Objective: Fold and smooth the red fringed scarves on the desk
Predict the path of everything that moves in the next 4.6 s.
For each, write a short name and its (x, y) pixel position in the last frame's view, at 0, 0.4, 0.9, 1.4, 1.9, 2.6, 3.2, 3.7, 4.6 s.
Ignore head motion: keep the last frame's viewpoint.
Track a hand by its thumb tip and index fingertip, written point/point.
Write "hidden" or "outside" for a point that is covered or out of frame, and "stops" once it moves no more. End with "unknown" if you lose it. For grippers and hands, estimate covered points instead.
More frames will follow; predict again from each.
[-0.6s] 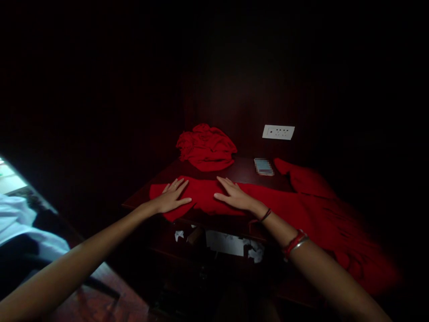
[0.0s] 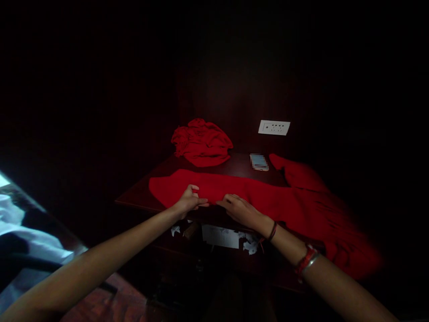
long folded red fringed scarf: (251, 194) (251, 191) (251, 195) (251, 195) (238, 200) (249, 193) (251, 193) (249, 194) (253, 198)
left hand: (208, 199)/(200, 190) (193, 197)/(193, 182) (190, 196)/(185, 180) (190, 179)/(187, 170) (176, 169)/(171, 165) (175, 171)/(174, 167) (169, 199)/(166, 181) (174, 202)/(171, 182) (188, 198)/(190, 183)
right hand: (226, 208)/(217, 205) (234, 207)/(224, 206) (196, 196)/(194, 181) (197, 207)/(200, 182) (200, 171)/(200, 168) (199, 171)/(196, 173) (187, 187)/(188, 178) (189, 195)/(191, 181) (209, 202)/(210, 185)

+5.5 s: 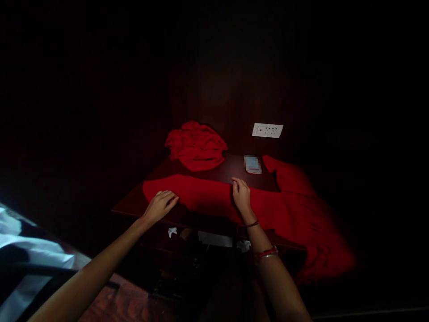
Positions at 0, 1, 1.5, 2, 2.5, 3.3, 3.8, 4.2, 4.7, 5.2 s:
left hand: (179, 199)/(180, 201) (185, 198)/(181, 199) (179, 195)/(179, 194) (209, 206)/(208, 189) (217, 198)/(216, 186) (215, 194)/(218, 184) (220, 212)/(224, 212) (216, 214)/(221, 213) (213, 213)/(218, 210) (212, 215)/(221, 209)
right hand: (236, 182)/(231, 178) (235, 208)/(236, 198) (236, 209)/(237, 198) (240, 213)/(243, 200) (236, 210)/(235, 198) (265, 207)/(264, 196) (227, 184)/(227, 185) (229, 184)/(226, 184) (229, 184)/(229, 186) (230, 182)/(230, 180)

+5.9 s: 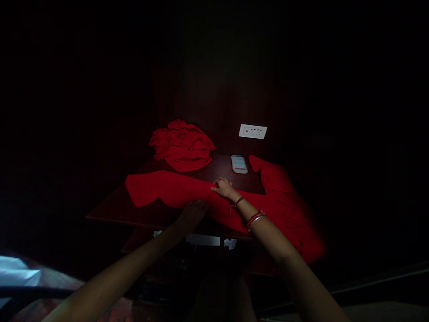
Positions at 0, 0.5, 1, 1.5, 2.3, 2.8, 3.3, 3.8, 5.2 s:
long folded red fringed scarf: (218, 206) (215, 204) (215, 201) (213, 201) (215, 205) (211, 204) (215, 204) (215, 203) (217, 197)
left hand: (201, 212)/(208, 207) (201, 207)/(202, 194) (201, 193)/(200, 184) (198, 202)/(199, 189) (152, 178)/(146, 172) (172, 172)/(170, 178) (175, 174)/(176, 173) (183, 173)/(181, 175) (172, 189)/(171, 179)
right hand: (211, 188)/(213, 185) (215, 190)/(213, 183) (214, 208)/(207, 198) (213, 204)/(211, 192) (196, 186)/(198, 174) (189, 180)/(193, 174) (220, 188)/(221, 188) (220, 188)/(221, 189) (204, 203)/(205, 187)

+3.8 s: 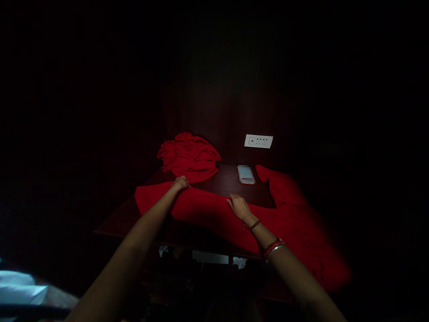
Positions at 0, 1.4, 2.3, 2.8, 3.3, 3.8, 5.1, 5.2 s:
left hand: (190, 185)/(187, 186) (178, 202)/(177, 192) (213, 201)/(216, 196) (213, 201)/(217, 195) (213, 202)/(218, 198) (220, 199)/(222, 198) (230, 201)/(228, 199) (230, 201)/(228, 198)
right hand: (228, 200)/(228, 201) (211, 217)/(212, 200) (239, 227)/(235, 231) (222, 237)/(221, 228) (227, 224)/(224, 220) (242, 205)/(241, 204) (241, 197)/(241, 199) (240, 198)/(240, 198)

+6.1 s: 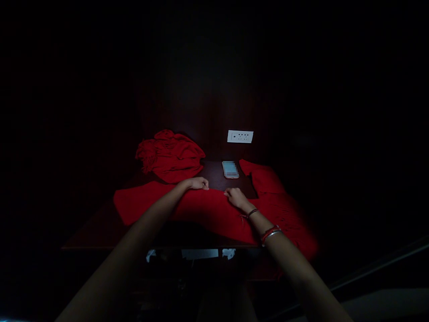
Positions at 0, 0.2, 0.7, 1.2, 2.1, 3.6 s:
long folded red fringed scarf: (211, 209) (210, 210) (213, 213) (218, 213) (208, 212) (262, 194)
left hand: (208, 191)/(207, 191) (206, 191)/(206, 193) (217, 208)/(217, 197) (217, 214)/(215, 196) (186, 191)/(189, 182) (248, 156)/(242, 145)
right hand: (226, 194)/(225, 196) (226, 194)/(225, 196) (233, 196)/(235, 195) (251, 202)/(249, 203) (220, 206)/(219, 196) (270, 156)/(272, 156)

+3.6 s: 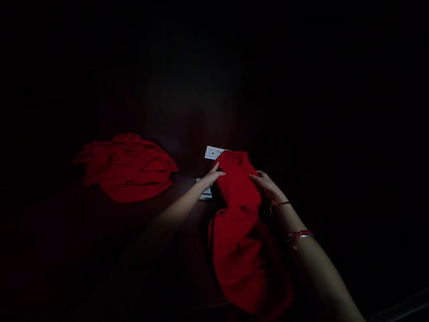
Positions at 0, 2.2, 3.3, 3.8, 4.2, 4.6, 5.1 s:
long folded red fringed scarf: (238, 219) (244, 235) (271, 250) (265, 251) (259, 241) (258, 241) (274, 256)
left hand: (225, 174)/(220, 162) (239, 218)/(234, 216) unknown
right hand: (249, 176)/(250, 176) (253, 217)/(251, 217) (305, 242)/(295, 223) (278, 243)/(283, 227) (283, 222)/(279, 212) (279, 245)/(287, 234) (300, 264)/(296, 233)

